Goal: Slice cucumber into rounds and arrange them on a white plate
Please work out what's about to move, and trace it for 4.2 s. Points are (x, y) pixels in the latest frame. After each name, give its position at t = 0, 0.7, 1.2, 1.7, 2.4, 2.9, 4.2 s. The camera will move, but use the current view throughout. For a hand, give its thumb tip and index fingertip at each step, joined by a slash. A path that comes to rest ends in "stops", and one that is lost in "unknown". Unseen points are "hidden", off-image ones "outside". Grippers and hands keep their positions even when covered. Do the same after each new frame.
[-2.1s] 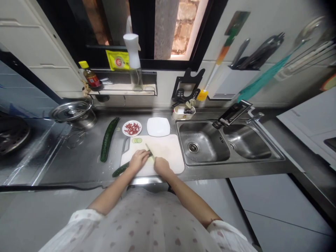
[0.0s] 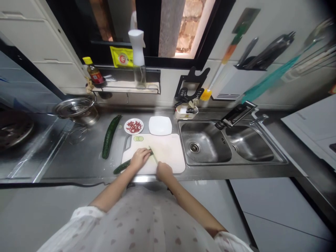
kitchen knife with black handle: (156, 160) (152, 151) (156, 159) (154, 154) (157, 161) (162, 161) (169, 162)
left hand: (150, 154)/(152, 152) (149, 154)/(152, 151) (150, 154)/(152, 152) (150, 154)/(152, 152) (150, 154)/(152, 152) (149, 153)/(152, 151) (157, 151)/(158, 152)
right hand: (161, 166)/(159, 166) (156, 158)/(155, 158) (161, 166)/(159, 166) (158, 161)/(156, 161) (162, 170)/(160, 168) (167, 168)/(166, 168) (172, 167)/(172, 158)

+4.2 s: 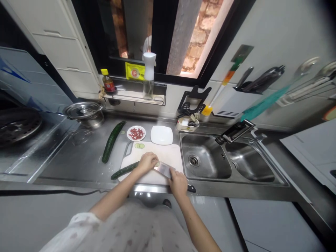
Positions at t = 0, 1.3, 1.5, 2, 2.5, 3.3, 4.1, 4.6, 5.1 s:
kitchen knife with black handle: (167, 172) (169, 169) (169, 169) (169, 169) (165, 164) (155, 162) (154, 161) (153, 160) (156, 167)
thin cucumber slice: (157, 163) (144, 146) stops
left hand: (157, 160)/(157, 161) (145, 146)/(143, 146) (145, 147)/(144, 147) (143, 148)/(142, 145) (143, 159)/(143, 157) (148, 161)/(150, 159) stops
right hand: (170, 178)/(170, 169) (174, 177)/(174, 169) (174, 177)/(174, 169) (173, 176)/(174, 169) (170, 170)/(169, 167) (159, 169)/(159, 170) (157, 169)/(157, 168) (157, 168)/(156, 167) (160, 174)/(159, 175)

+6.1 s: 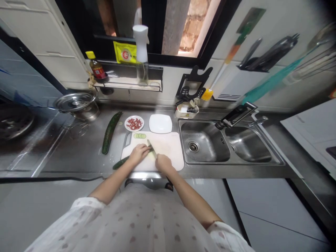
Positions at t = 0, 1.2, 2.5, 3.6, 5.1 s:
right hand: (159, 159)/(157, 159) (160, 162)/(158, 162) (160, 164)/(158, 163) (159, 161)/(157, 160) (160, 167)/(159, 165)

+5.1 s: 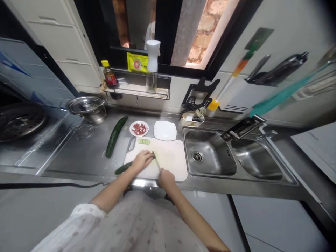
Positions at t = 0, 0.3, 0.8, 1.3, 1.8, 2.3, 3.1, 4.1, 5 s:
kitchen knife with black handle: (159, 165) (156, 159) (158, 163) (155, 155) (156, 161) (159, 166) (166, 164) (172, 168) (173, 165)
thin cucumber slice: hidden hidden hidden hidden hidden hidden (159, 156) (161, 158) (149, 142)
left hand: (152, 158)/(155, 156) (152, 157)/(154, 156) (152, 157)/(154, 156) (152, 157)/(154, 156) (152, 157)/(154, 156) (152, 158)/(154, 156) (149, 153)/(150, 151) (159, 156)/(160, 156) (149, 141)/(148, 140)
right hand: (162, 175)/(161, 173) (161, 167)/(158, 167) (163, 173)/(161, 172) (159, 163)/(157, 163) (161, 168)/(159, 167) (165, 176)/(163, 175) (172, 172)/(171, 169) (177, 175)/(177, 166) (179, 174)/(178, 166)

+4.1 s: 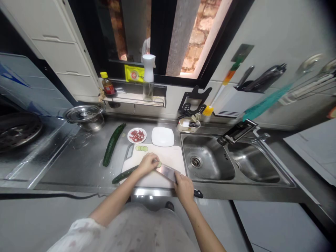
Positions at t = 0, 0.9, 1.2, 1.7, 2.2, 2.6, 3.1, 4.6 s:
kitchen knife with black handle: (171, 174) (171, 171) (170, 171) (171, 170) (166, 165) (159, 163) (156, 163) (158, 172)
thin cucumber slice: (159, 165) (147, 148) stops
left hand: (157, 162)/(158, 162) (147, 148)/(146, 146) (147, 150)/(146, 149) (146, 149)/(145, 148) (146, 160)/(146, 159) (149, 161)/(151, 160) stops
right hand: (176, 181)/(175, 172) (178, 180)/(177, 172) (177, 179)/(176, 171) (176, 178)/(176, 173) (170, 173)/(169, 176) (163, 170)/(162, 172) (160, 169)/(159, 171) (164, 180)/(162, 181)

